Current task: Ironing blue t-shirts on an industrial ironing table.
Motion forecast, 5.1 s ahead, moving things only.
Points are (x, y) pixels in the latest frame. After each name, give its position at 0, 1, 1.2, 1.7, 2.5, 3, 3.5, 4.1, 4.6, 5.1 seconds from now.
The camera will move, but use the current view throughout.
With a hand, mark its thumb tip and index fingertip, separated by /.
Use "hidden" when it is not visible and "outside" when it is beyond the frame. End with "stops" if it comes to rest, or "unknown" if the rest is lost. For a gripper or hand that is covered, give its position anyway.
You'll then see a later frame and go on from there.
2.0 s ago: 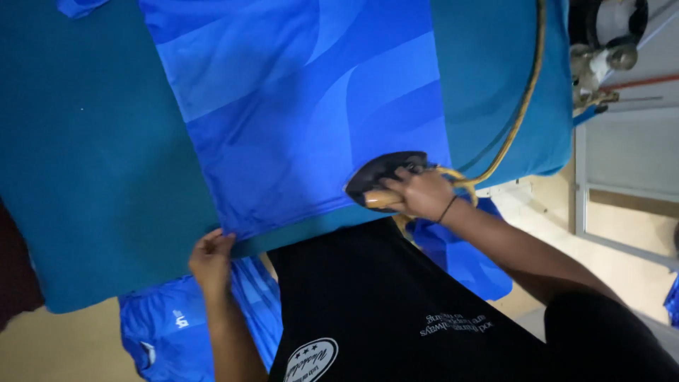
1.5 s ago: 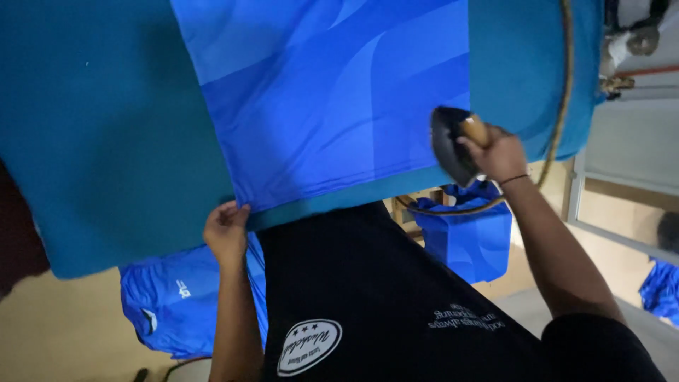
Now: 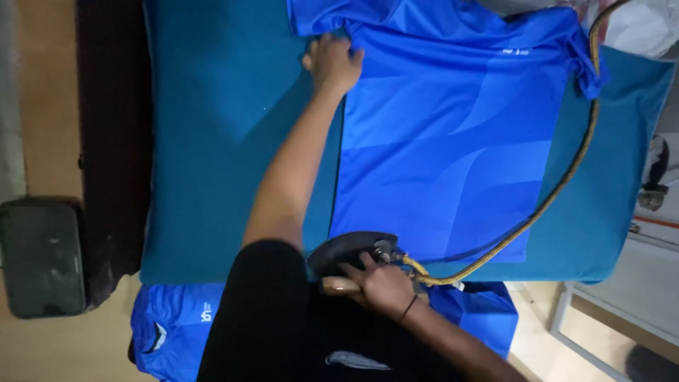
black steam iron with wooden handle: (353, 261) (359, 59) (348, 72) (327, 180) (323, 157) (314, 270) (324, 274) (491, 248) (532, 243) (412, 265)
blue patterned t-shirt: (446, 127) (437, 152) (437, 152) (437, 152) (437, 152) (437, 152) (437, 152) (437, 152) (437, 152) (447, 177)
left hand: (361, 50)/(348, 41) (332, 254)/(322, 251) (330, 257)/(322, 256) (327, 263)/(323, 266) (320, 266)/(318, 266) (233, 306)/(233, 305) (238, 304)/(227, 301) (356, 290)/(340, 258) (324, 273)/(306, 265) (304, 269)/(298, 272)
right hand: (354, 293)/(342, 264) (337, 41)/(355, 19) (322, 64)/(341, 53) (309, 194)/(311, 166) (307, 164)/(310, 143) (298, 301)/(299, 278) (309, 290)/(311, 277) (505, 244)/(519, 241) (545, 237)/(559, 235) (397, 280)/(398, 263)

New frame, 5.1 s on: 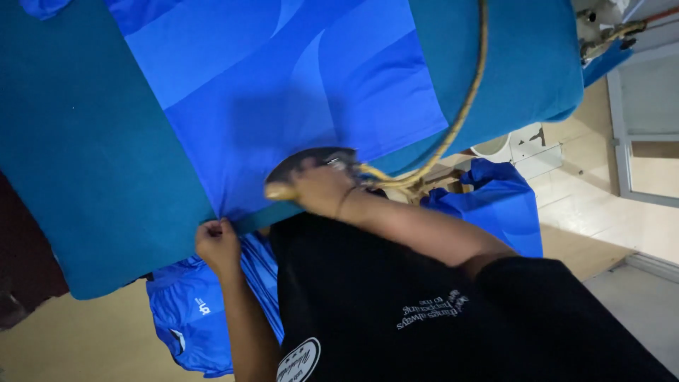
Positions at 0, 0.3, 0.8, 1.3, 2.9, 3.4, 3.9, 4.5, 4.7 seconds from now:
black steam iron with wooden handle: (313, 176) (329, 147) (458, 74) (473, 66) (336, 11) (327, 156) outside (345, 69) outside
blue patterned t-shirt: (292, 69) (282, 65) (282, 65) (280, 62) (279, 38) stops
left hand: (223, 219)/(220, 225) (257, 204)/(223, 189) (222, 203)/(200, 201) (215, 221)/(212, 224) (237, 9)/outside outside unknown
right hand: (294, 194)/(296, 179) (296, 142)/(299, 139) (454, 50)/(492, 21) (446, 138)/(448, 141) (333, 11)/outside (332, 176)/(317, 163) (234, 25)/(220, 3) (355, 62)/(355, 40) outside

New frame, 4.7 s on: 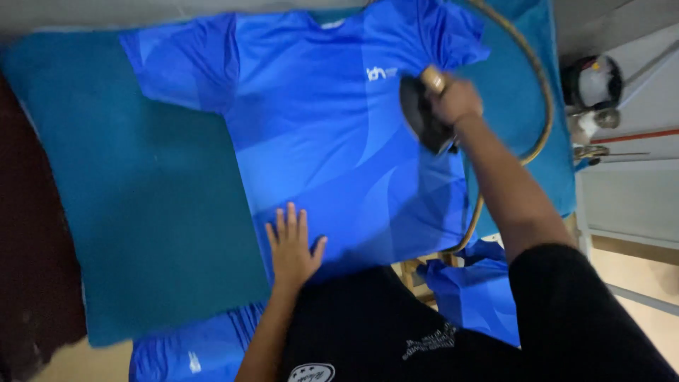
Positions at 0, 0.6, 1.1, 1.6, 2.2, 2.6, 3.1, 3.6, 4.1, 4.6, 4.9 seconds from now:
black steam iron with wooden handle: (428, 110) (472, 115) (509, 129) (509, 129) (524, 133) (533, 159) (366, 152) (364, 126) (370, 101) (327, 99) (320, 101)
blue patterned t-shirt: (345, 143) (345, 143) (347, 152) (360, 197) (369, 247) (375, 182) (384, 175) (376, 180) (377, 175) (354, 180) (348, 194)
left hand: (325, 238)/(303, 210) (264, 235)/(235, 224) (243, 233)/(240, 234) (268, 317)/(268, 314) (256, 227)/(240, 215) (302, 133)/(280, 116) (352, 96)/(339, 83) (321, 108)/(322, 100) (313, 104)/(315, 101) (247, 151)/(247, 143) (225, 199)/(207, 211)
right hand: (425, 97)/(436, 82) (469, 94)/(486, 78) (456, 197)/(463, 193) (470, 268)/(469, 268) (527, 122)/(548, 114) (539, 168)/(554, 163) (370, 148)/(382, 140) (366, 117)/(382, 112) (369, 88)/(387, 86) (317, 92)/(328, 74) (302, 92)/(314, 61)

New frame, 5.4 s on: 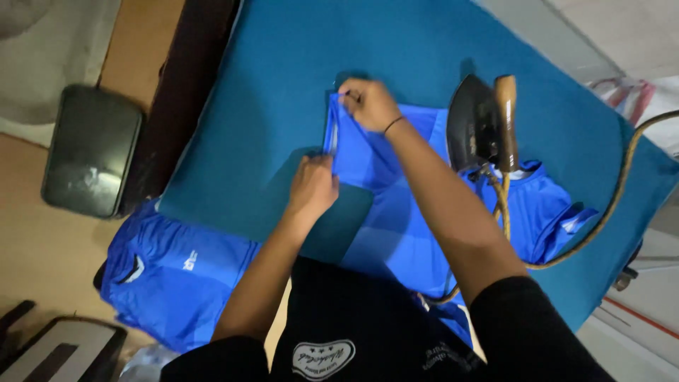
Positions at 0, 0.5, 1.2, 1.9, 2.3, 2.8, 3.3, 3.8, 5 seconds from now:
black steam iron with wooden handle: (480, 125) (480, 125) (480, 125) (480, 125) (480, 125) (472, 140) (425, 152) (401, 176) (349, 169)
blue patterned t-shirt: (435, 223) (440, 232) (456, 229) (458, 225) (448, 224) stops
left hand: (342, 175)/(336, 160) (341, 165)/(331, 171) (331, 179)/(344, 131) (331, 184)/(342, 118) (332, 186)/(343, 117) (328, 185)/(338, 118) (331, 186)/(341, 115) (331, 189)/(336, 111) (369, 248)/(362, 241)
right hand: (342, 100)/(343, 96) (340, 103)/(342, 95) (346, 137)/(347, 118) (388, 209)/(389, 199) (413, 170)/(428, 161) (477, 149)/(493, 132) (435, 147)/(449, 136) (413, 176)/(422, 160) (354, 184)/(348, 160)

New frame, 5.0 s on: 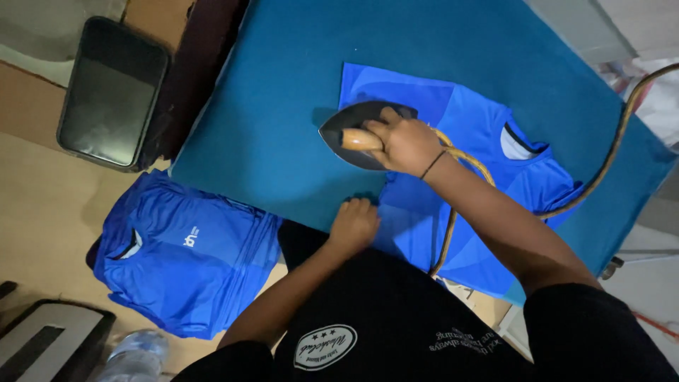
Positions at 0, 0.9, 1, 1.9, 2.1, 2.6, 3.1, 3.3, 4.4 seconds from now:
black steam iron with wooden handle: (367, 135) (347, 102) (345, 125) (437, 208) (412, 210) (370, 204) (548, 265) (591, 260) (592, 261)
blue patterned t-shirt: (462, 202) (462, 202) (462, 202) (462, 202) (462, 206) (444, 202) (394, 172) (418, 169) (436, 189)
left hand: (377, 222)/(371, 215) (348, 222)/(333, 207) (316, 200)/(298, 188) (356, 109)/(356, 71) (340, 71)/(338, 60) (306, 42)/(298, 36) (282, 8)/outside (414, 88)/(426, 60) (525, 198)/(551, 178)
right hand: (371, 150)/(367, 125) (348, 102)/(347, 78) (347, 135)/(346, 111) (431, 213)/(441, 195) (407, 223)/(409, 199) (357, 219)/(362, 193) (553, 256)/(568, 255) (593, 250)/(638, 262) (526, 216)/(528, 218)

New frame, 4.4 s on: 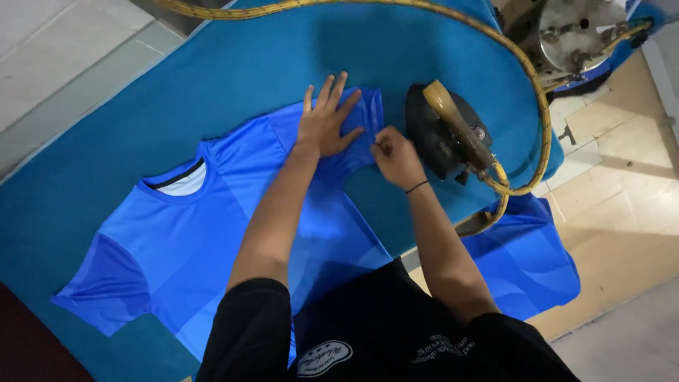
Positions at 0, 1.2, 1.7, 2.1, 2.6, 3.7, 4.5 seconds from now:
black steam iron with wooden handle: (447, 132) (447, 132) (448, 121) (431, 119) (329, 111) (369, 154) (398, 166)
left hand: (362, 130)/(358, 89) (332, 156)/(310, 123) (382, 160)/(362, 121) (312, 138)/(279, 112) (279, 140)/(257, 111) (330, 156)/(315, 136) (297, 139)/(276, 110)
right hand: (374, 145)/(380, 142) (340, 140)/(348, 105) (403, 116)/(436, 72) (432, 110)/(450, 72) (322, 95)/(342, 74) (359, 144)/(372, 119) (396, 145)/(409, 119)

